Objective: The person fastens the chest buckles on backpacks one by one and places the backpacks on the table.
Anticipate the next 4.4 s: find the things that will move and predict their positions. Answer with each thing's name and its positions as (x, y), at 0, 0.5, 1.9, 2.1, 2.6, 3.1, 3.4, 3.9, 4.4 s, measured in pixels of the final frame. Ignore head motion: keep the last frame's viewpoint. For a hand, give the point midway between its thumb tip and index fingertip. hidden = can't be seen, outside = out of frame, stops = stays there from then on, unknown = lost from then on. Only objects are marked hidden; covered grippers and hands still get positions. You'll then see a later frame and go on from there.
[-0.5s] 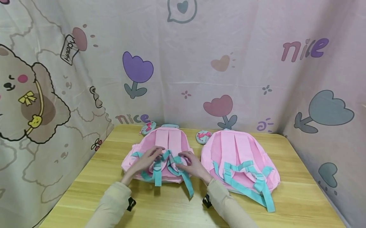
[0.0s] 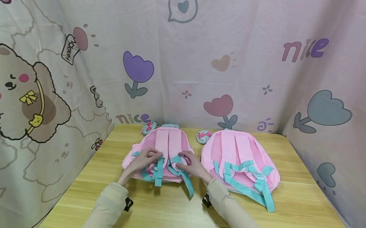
right hand: (173, 161) (166, 160) (164, 157) (165, 157) (166, 156) (166, 157) (166, 157) (169, 161) (168, 161)

